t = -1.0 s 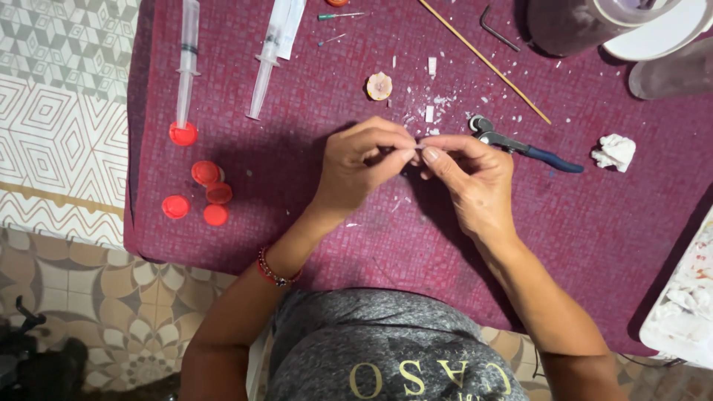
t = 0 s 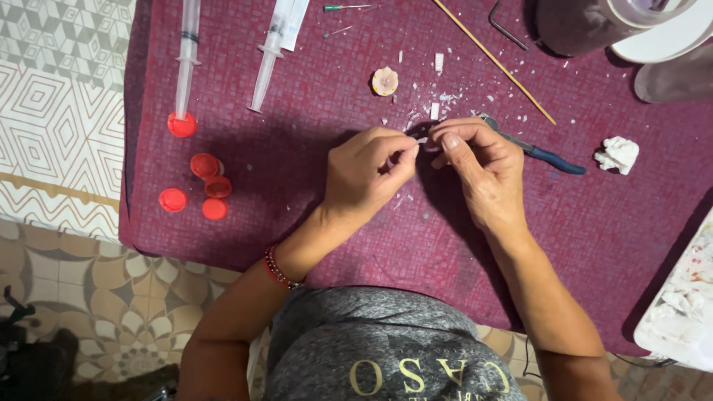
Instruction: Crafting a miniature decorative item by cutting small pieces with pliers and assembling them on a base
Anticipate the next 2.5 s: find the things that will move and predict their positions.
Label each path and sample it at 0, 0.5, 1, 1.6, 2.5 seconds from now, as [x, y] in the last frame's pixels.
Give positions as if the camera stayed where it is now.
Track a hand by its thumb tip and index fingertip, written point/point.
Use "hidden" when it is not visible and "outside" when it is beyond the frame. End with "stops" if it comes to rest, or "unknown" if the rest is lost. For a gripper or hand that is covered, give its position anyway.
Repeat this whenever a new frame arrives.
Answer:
small round decorated base: [384, 81] [384, 81] [384, 81] [388, 81] [409, 88]
tiny pale lilac tile piece: [422, 140] [417, 142] [414, 121] [434, 71] hidden
left hand: [409, 137]/[413, 139] [404, 142]/[407, 149] [397, 131]/[392, 112] [408, 103]/[362, 25] [404, 112]/[402, 26]
right hand: [446, 135]/[438, 138] [425, 139]/[424, 138] [416, 118]/[419, 114] [442, 66]/[444, 69] [420, 73]/[418, 65]

